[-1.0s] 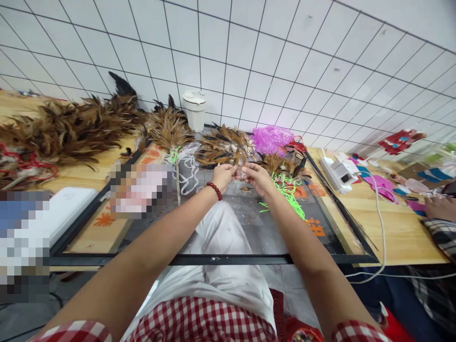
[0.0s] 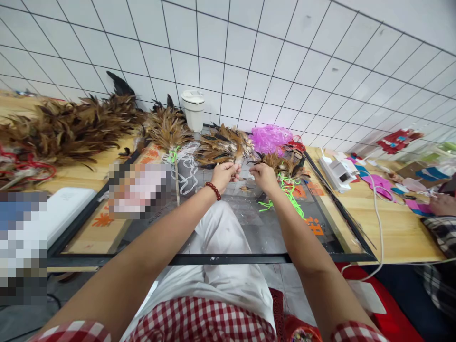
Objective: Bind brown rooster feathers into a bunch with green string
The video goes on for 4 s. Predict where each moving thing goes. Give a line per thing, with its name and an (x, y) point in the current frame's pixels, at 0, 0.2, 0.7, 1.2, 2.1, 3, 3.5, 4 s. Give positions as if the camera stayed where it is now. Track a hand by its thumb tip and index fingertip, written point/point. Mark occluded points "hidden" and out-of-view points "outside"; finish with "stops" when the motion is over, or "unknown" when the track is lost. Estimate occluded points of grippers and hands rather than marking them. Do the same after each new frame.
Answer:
left hand: (240, 165)/(241, 168) (241, 166)/(241, 169) (245, 166)/(244, 169) (244, 166)/(243, 169) (245, 168)/(246, 170) (237, 163)/(238, 165) (247, 170)/(244, 173) (247, 173)/(246, 177)
right hand: (252, 172)/(248, 171) (250, 178)/(248, 179) (247, 164)/(247, 169) (248, 168)/(248, 171) (244, 165)/(245, 169) (245, 190)/(244, 191) (247, 164)/(248, 165) (253, 160)/(254, 162)

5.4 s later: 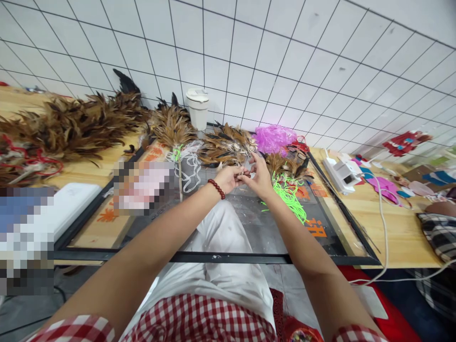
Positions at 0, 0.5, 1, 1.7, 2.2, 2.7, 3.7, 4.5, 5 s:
small bunch of brown feathers: (244, 170) (247, 169) (249, 167) (245, 171) (250, 168) (248, 168) (226, 157) (232, 159) (244, 169)
left hand: (244, 168)/(246, 169) (250, 173)/(249, 174) (248, 175)/(250, 176) (244, 170)/(246, 170) (252, 176)/(253, 179) (247, 170)/(249, 171) (227, 154)/(230, 159) (233, 160)/(236, 162) (246, 172)/(247, 176)
right hand: (239, 176)/(250, 152) (249, 169)/(247, 173) (246, 169)/(249, 171) (241, 175)/(245, 160) (247, 169)/(249, 172) (242, 176)/(249, 157) (252, 172)/(248, 172) (247, 169)/(250, 171) (247, 167)/(249, 170)

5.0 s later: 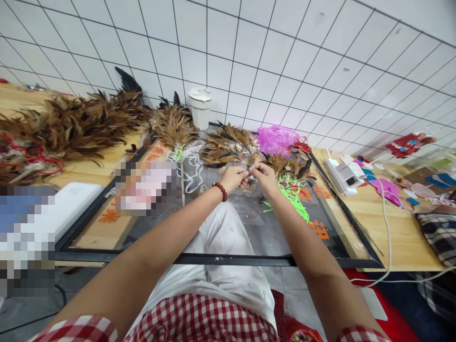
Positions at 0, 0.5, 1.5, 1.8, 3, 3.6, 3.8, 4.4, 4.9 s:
small bunch of brown feathers: (247, 169) (242, 166) (245, 167) (246, 164) (234, 157) (230, 157) (229, 156) (241, 166) (245, 167)
left hand: (248, 172)/(249, 177) (242, 163)/(242, 166) (245, 165)/(246, 168) (245, 167)/(246, 171) (236, 154)/(238, 158) (229, 154)/(232, 158) (229, 155)/(233, 159) (244, 165)/(247, 169) (247, 171)/(248, 173)
right hand: (250, 168)/(252, 170) (246, 168)/(248, 172) (248, 169)/(250, 171) (243, 171)/(247, 172) (248, 170)/(248, 161) (245, 172)/(245, 174) (251, 166)/(251, 167) stops

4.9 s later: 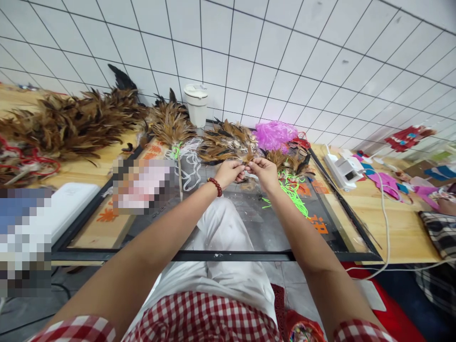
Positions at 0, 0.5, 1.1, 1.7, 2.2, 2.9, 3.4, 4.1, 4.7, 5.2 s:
small bunch of brown feathers: (243, 164) (236, 160) (235, 157) (241, 159) (239, 157) (245, 157) (242, 157) (249, 163) stops
left hand: (245, 168)/(246, 170) (240, 160)/(242, 164) (238, 158)/(239, 162) (246, 160)/(245, 164) (242, 158)/(243, 162) (248, 162)/(248, 165) (244, 160)/(243, 162) (251, 170)/(247, 175) (255, 172)/(250, 176) (255, 168)/(254, 173)
right hand: (247, 163)/(251, 164) (249, 174)/(246, 172) (251, 164)/(252, 167) (244, 174)/(243, 168) (248, 163)/(250, 168) (251, 161)/(256, 167) (248, 163)/(256, 170) (249, 164)/(256, 169) (251, 177)/(246, 176) (252, 161)/(255, 164)

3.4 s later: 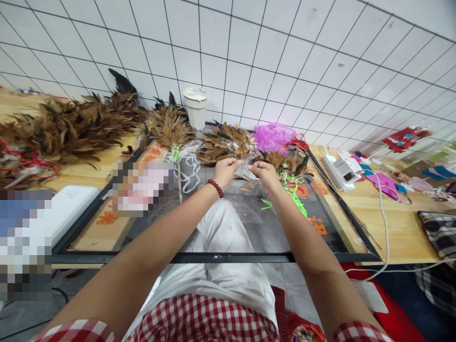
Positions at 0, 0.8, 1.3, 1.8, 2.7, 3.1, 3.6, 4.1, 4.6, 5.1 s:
small bunch of brown feathers: (241, 159) (248, 165) (249, 167) (250, 166) (245, 166) (245, 166) (248, 165) (246, 164) (246, 165) (254, 168)
left hand: (243, 162)/(242, 164) (250, 171)/(246, 177) (254, 173)/(249, 177) (254, 170)/(253, 175) (246, 167)/(248, 169) (249, 169)/(247, 172) (253, 173)/(252, 175) (246, 169)/(247, 171) (250, 169)/(249, 172) (253, 176)/(251, 179)
right hand: (247, 165)/(255, 171) (248, 166)/(255, 171) (250, 179)/(245, 177) (251, 163)/(253, 166) (240, 174)/(247, 152) (245, 171)/(244, 171) (247, 166)/(252, 172) (241, 175)/(247, 153) (244, 172)/(249, 154) (250, 170)/(249, 172)

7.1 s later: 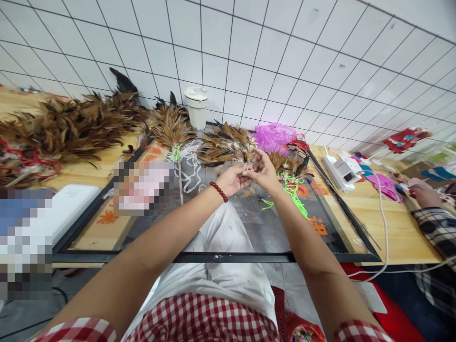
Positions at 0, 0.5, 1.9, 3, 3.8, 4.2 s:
small bunch of brown feathers: (251, 164) (248, 164) (234, 157) (236, 158) (238, 159) (242, 160)
slender brown feather: hidden hidden (242, 179) (254, 162) (250, 164) (248, 165)
left hand: (247, 165)/(249, 167) (248, 167)/(249, 168) (236, 156)/(237, 159) (237, 162)/(239, 165) (242, 163)/(242, 166) (244, 165)/(245, 167)
right hand: (243, 172)/(253, 148) (251, 167)/(247, 166) (248, 177)/(247, 178) (258, 167)/(253, 167) (252, 164)/(253, 166) (246, 169)/(248, 162)

